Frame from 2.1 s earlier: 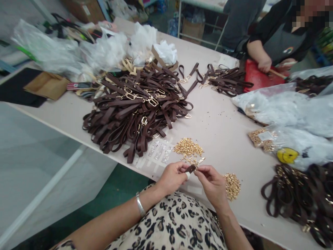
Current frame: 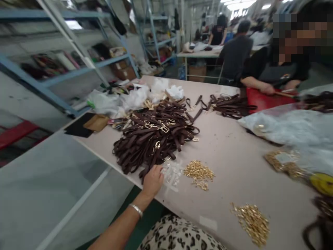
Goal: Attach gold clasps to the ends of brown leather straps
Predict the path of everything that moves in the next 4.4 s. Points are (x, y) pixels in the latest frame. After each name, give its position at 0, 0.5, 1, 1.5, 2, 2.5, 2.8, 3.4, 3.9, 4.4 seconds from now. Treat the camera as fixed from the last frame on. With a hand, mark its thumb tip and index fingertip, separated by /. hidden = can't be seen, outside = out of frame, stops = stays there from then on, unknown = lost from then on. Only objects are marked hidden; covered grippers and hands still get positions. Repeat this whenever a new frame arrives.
brown leather strap with gold clasp: hidden hidden (155, 180) (167, 189) (181, 193) (185, 194) (190, 195) (177, 194) (189, 188) (188, 191)
left hand: (159, 173)/(162, 170) (157, 158)/(156, 155) (159, 176)/(160, 175) (173, 187)/(177, 186) (179, 206)/(190, 191) (180, 205)/(191, 190) (184, 204)/(195, 191) (185, 191)/(188, 184) (190, 196)/(193, 190) (186, 199)/(193, 192)

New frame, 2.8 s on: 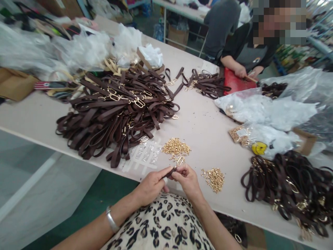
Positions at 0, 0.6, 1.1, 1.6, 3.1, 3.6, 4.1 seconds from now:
brown leather strap with gold clasp: (171, 172) (157, 174) (170, 166) (169, 169) (326, 186) hidden hidden
left hand: (165, 182)/(175, 168) (166, 170)/(169, 163) (171, 174)/(174, 167) (167, 177)/(174, 170) unknown
right hand: (173, 172)/(177, 173) (203, 176)/(200, 175) (189, 170)/(190, 168) (177, 172)/(175, 173) outside (204, 168)/(203, 165) (180, 165)/(180, 165)

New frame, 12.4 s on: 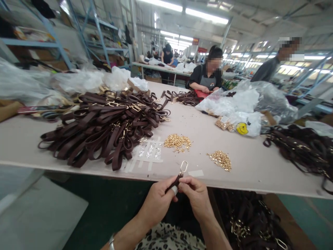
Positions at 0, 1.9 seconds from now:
right hand: (180, 185)/(179, 184) (207, 161)/(204, 160)

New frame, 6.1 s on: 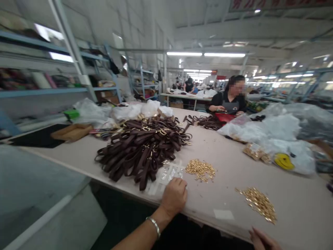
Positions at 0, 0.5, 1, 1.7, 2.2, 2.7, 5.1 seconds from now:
brown leather strap with gold clasp: hidden hidden hidden hidden (166, 184) (190, 189) (174, 204)
left hand: (184, 189)/(187, 189) (186, 193)/(186, 192) (144, 166)/(146, 164) (148, 162)/(148, 157) (174, 179)/(173, 173) (192, 197)/(198, 185) (180, 201)/(178, 199)

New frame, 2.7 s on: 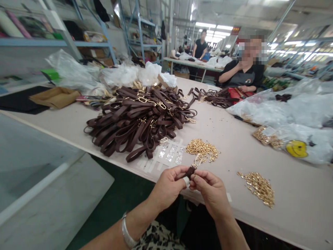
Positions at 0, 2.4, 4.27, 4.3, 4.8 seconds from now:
brown leather strap with gold clasp: (189, 174) (169, 187) (212, 179) (213, 178) (199, 176)
left hand: (191, 184)/(199, 171) (176, 187)/(174, 181) unknown
right hand: (195, 176)/(194, 175) (232, 194)/(226, 189) (278, 188)/(274, 185) (264, 187)/(262, 185) (206, 182)/(205, 180)

